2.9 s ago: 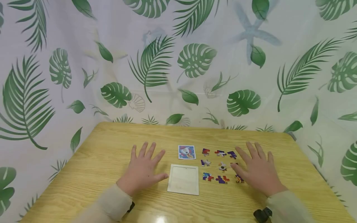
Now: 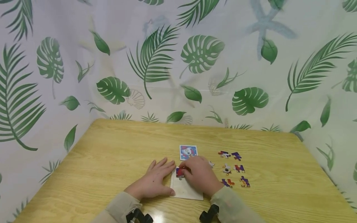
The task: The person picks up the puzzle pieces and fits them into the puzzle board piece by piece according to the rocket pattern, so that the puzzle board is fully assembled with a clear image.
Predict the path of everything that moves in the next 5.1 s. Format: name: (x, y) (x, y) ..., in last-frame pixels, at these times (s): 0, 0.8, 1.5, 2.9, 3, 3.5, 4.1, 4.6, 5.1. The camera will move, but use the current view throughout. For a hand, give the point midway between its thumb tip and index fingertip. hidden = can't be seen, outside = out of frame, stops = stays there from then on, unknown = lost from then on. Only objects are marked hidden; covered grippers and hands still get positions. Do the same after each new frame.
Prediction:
right hand: (185, 164) (182, 168) (183, 169) (186, 171) (186, 171) (212, 153) (230, 148) (227, 151) (227, 152)

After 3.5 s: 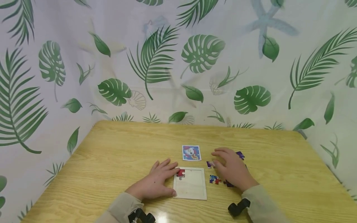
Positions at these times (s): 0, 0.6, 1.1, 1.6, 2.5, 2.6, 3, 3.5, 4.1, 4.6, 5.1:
red, white and purple puzzle piece: (227, 154) (227, 154) (227, 155) (227, 155) (196, 166) (192, 169) (190, 173) stops
right hand: (215, 153) (233, 147) (230, 151) (229, 151) (201, 162) (198, 164) (195, 168) stops

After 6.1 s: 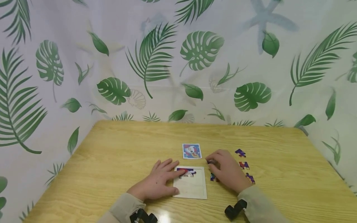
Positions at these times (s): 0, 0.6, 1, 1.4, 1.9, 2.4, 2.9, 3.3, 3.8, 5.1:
purple corner puzzle piece: (240, 153) (240, 153) (240, 152) (242, 152) (242, 152) (244, 151) (230, 153) (209, 161) (198, 170) (198, 172)
right hand: (210, 158) (244, 145) (242, 146) (241, 148) (241, 147) (242, 147) (232, 145) (213, 154) (202, 162) (198, 168)

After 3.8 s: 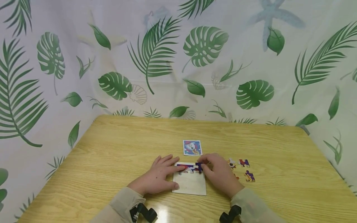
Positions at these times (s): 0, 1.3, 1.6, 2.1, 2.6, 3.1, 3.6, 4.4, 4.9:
purple and white edge puzzle piece: (212, 159) (212, 159) (212, 159) (212, 159) (212, 159) (212, 159) (212, 161) (209, 161) (184, 174)
right hand: (203, 159) (199, 165) (199, 166) (199, 167) (201, 164) (215, 155) (215, 155) (212, 158) (189, 170)

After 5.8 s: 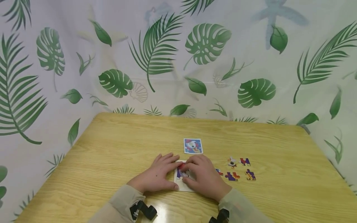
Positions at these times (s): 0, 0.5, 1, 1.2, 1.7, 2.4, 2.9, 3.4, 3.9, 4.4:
white dog-face puzzle piece: (232, 162) (232, 162) (232, 162) (232, 162) (232, 162) (232, 162) (232, 162) (234, 160) (220, 163) (198, 168)
right hand: (187, 170) (187, 170) (188, 169) (190, 168) (213, 162) (233, 154) (231, 156) (232, 152) (223, 154) (203, 160)

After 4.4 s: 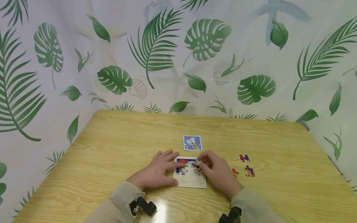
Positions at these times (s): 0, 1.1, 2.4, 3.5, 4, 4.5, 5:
white dog-face puzzle piece: (197, 165) (189, 169) stops
right hand: (202, 157) (195, 160) (193, 166) (195, 165) (219, 151) (246, 148) (245, 150)

